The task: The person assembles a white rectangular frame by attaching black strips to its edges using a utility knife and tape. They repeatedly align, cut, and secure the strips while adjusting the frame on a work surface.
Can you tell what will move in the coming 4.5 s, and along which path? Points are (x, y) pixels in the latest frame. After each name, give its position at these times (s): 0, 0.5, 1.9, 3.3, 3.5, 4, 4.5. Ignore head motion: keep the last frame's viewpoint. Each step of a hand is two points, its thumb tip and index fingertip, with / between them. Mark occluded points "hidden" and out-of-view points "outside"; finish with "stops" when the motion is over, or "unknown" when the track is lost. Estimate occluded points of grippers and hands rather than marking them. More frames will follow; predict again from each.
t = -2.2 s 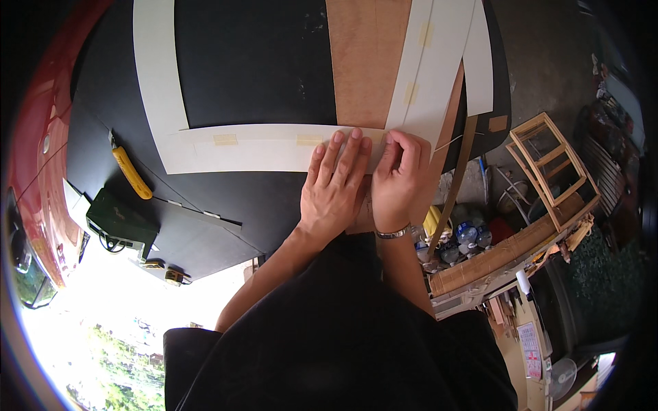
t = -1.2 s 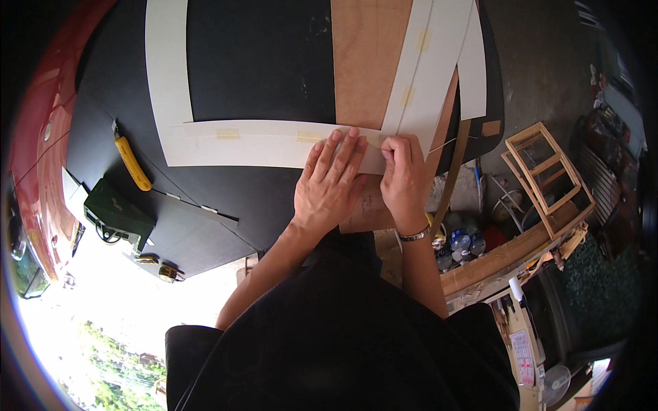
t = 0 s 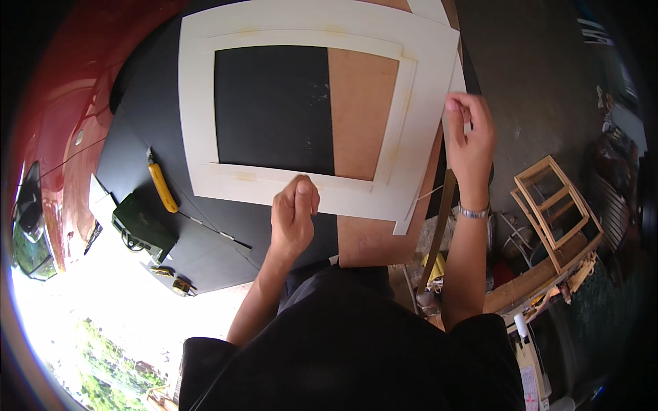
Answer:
bits of beige masking tape: (338, 203) (295, 191) (389, 90) (387, 90) (385, 93) (379, 100) (374, 127)
left hand: (302, 178)/(310, 203) (304, 190)/(301, 189) (410, 101)/(384, 83) (405, 96)/(382, 84) unknown
right hand: (449, 102)/(451, 99) (444, 107)/(445, 101) (416, 53)/(407, 46) (418, 54)/(414, 50) (422, 49)/(420, 47) (440, 94)/(433, 93) (422, 100)/(415, 89)

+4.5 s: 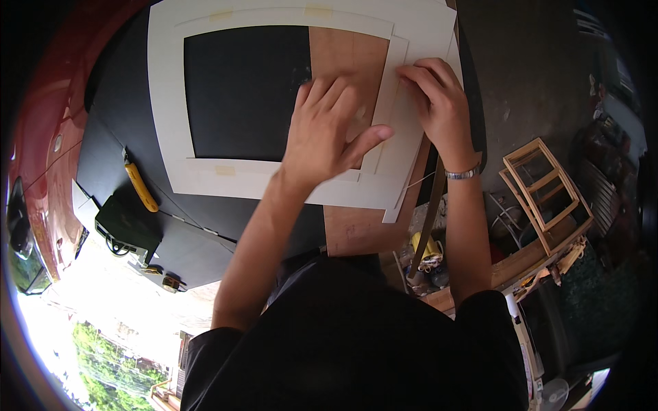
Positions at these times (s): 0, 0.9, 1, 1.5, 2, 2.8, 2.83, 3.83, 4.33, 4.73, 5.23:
bits of beige masking tape: (360, 113) (377, 85) (378, 84) (379, 82) (378, 99) (376, 126) (376, 125) (391, 162) hidden hidden hidden
left hand: (376, 124)/(356, 105) (385, 115)/(383, 74) (386, 116)/(384, 76) (386, 117)/(390, 68) (344, 126)/(342, 127) (369, 158)/(381, 114) (369, 158)/(382, 113) (396, 174)/(385, 156) (387, 160)/(383, 133) (382, 162)/(383, 130) (382, 160)/(384, 130)
right hand: (412, 82)/(405, 71) (412, 73)/(403, 60) (416, 79)/(407, 68) (435, 115)/(436, 112) (412, 134)/(410, 128) (396, 140)/(389, 130) (397, 138)/(390, 128) (397, 172)/(398, 168) (407, 78)/(412, 74) stops

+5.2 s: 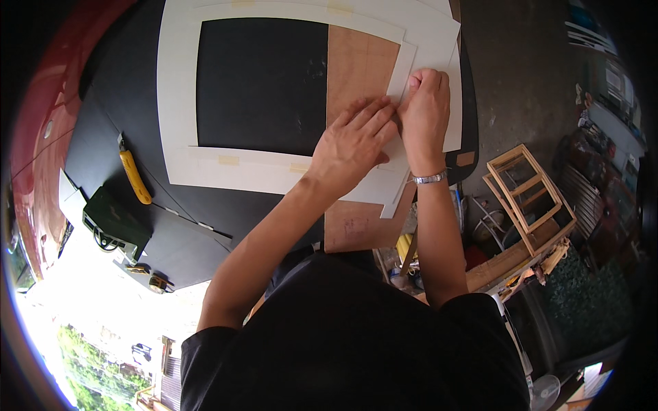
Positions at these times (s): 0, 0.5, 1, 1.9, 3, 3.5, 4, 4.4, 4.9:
white rectangular mat frame: (294, 85) (294, 85) (294, 85) (294, 85) (285, 91) (288, 78) (377, 58) (346, 119) (278, 149)
narrow white mat strip: (398, 84) (398, 84) (398, 84) (398, 84) (172, 132) (176, 124) (175, 162) (192, 272) (189, 270)
bits of beige masking tape: hidden (389, 146) (363, 217) (456, 143) (462, 149) stops
left hand: (384, 156)/(388, 127) (398, 167)/(390, 149) (349, 213)/(362, 221) (325, 109)/(310, 97) (161, 117)/(163, 118) (165, 108)/(170, 104) (175, 138)/(180, 140) (189, 270)/(193, 265) (262, 234)/(250, 225)
right hand: (415, 80)/(418, 77) (412, 166)/(417, 164) (364, 235)/(367, 221) (460, 151)/(465, 137) (394, 153)/(415, 142) (429, 132)/(421, 133) (560, 151)/(555, 127) outside (387, 69)/(386, 62)

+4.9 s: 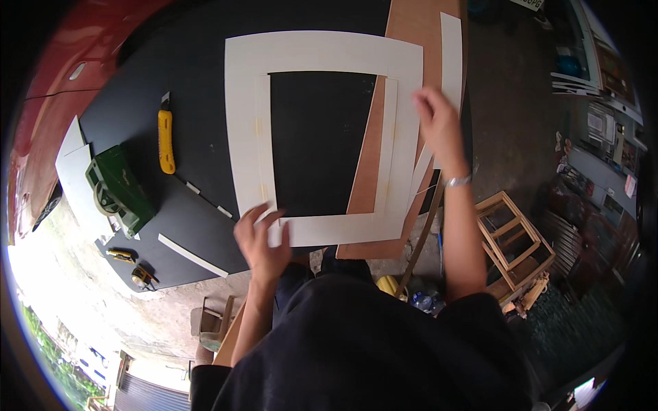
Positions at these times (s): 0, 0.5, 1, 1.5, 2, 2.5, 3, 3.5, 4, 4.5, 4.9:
bits of beige masking tape: (396, 130) (396, 130) (396, 130) (396, 126) (396, 125) (395, 133) (416, 126) (425, 114) (385, 219) hidden hidden
left hand: (284, 225)/(276, 212) (384, 171)/(389, 110) (383, 171)/(390, 110) (382, 170)/(390, 110) (380, 168)/(389, 109) (379, 167)/(389, 108) (380, 167)/(388, 108) (380, 166)/(389, 108) (379, 223)/(382, 215) (373, 181)/(386, 164) (370, 178)/(384, 162)
right hand: (416, 96)/(415, 92) (402, 131)/(397, 121) (404, 129)/(399, 121) (401, 124)/(398, 118) (399, 124)/(399, 117) (410, 135)/(403, 127) (408, 130)/(414, 117) (429, 120)/(429, 118) (391, 223)/(392, 217) (395, 191)/(387, 181) (391, 187)/(388, 181)

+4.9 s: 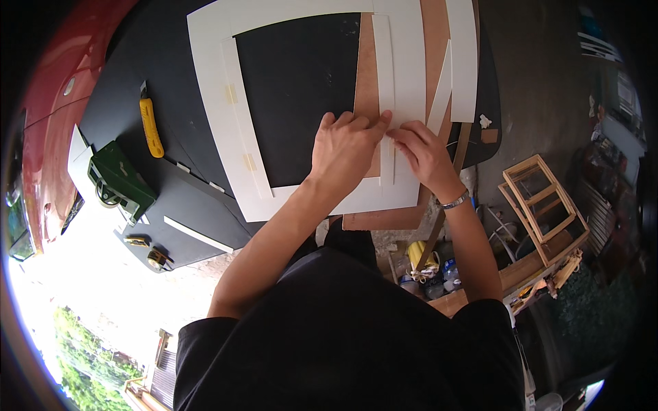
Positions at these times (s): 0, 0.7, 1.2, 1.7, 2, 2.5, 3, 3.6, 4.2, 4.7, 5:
bits of beige masking tape: hidden hidden hidden (403, 163) (384, 173) (356, 264) (403, 248) (410, 212) hidden hidden hidden
left hand: (371, 136)/(387, 114) (382, 117)/(387, 112) (383, 115)/(387, 114) (392, 155)/(393, 149) (379, 180)/(379, 163) (356, 267)/(378, 242) (386, 248)/(390, 233) (392, 197)/(404, 198) (421, 166)/(436, 163) (339, 208)/(324, 197) (344, 210)/(330, 173)
right hand: (399, 145)/(395, 137) (401, 150)/(399, 139) (418, 160)/(416, 152) (410, 168)/(416, 163) (399, 202)/(394, 187) (387, 269)/(390, 264) (424, 236)/(424, 229) (436, 241)/(437, 234) (435, 191)/(430, 175) (475, 110)/(482, 117) (476, 112)/(482, 115)

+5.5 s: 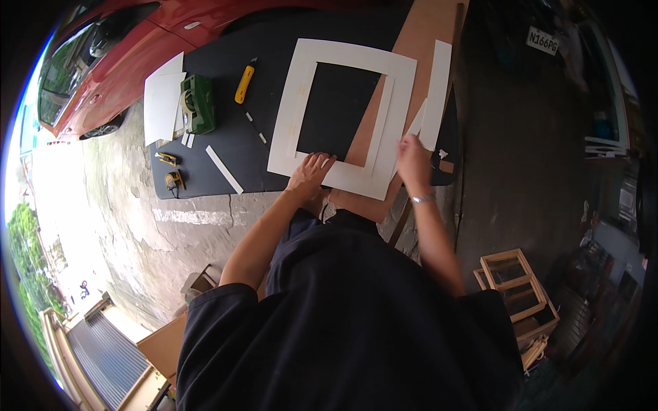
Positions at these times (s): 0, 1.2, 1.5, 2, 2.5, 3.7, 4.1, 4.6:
white rectangular mat frame: (343, 113) (339, 115) (324, 105) (268, 51) (242, 111) (286, 92) (269, 78) (281, 96)
narrow white mat strip: (379, 123) (400, 119) (463, 128) (432, 122) stops
left hand: (324, 189)/(334, 157) (327, 193)/(341, 161) (306, 181)/(322, 142) (88, 90)/(168, 54) (75, 134)/(130, 98) (153, 175)/(186, 150) (194, 166)/(231, 151) (221, 182)/(244, 163)
right hand: (399, 142)/(409, 142) (396, 137)/(406, 135) (457, 135)/(466, 137) (396, 119)/(391, 106) (371, 135)/(367, 116) (433, 111)/(437, 76) outside outside

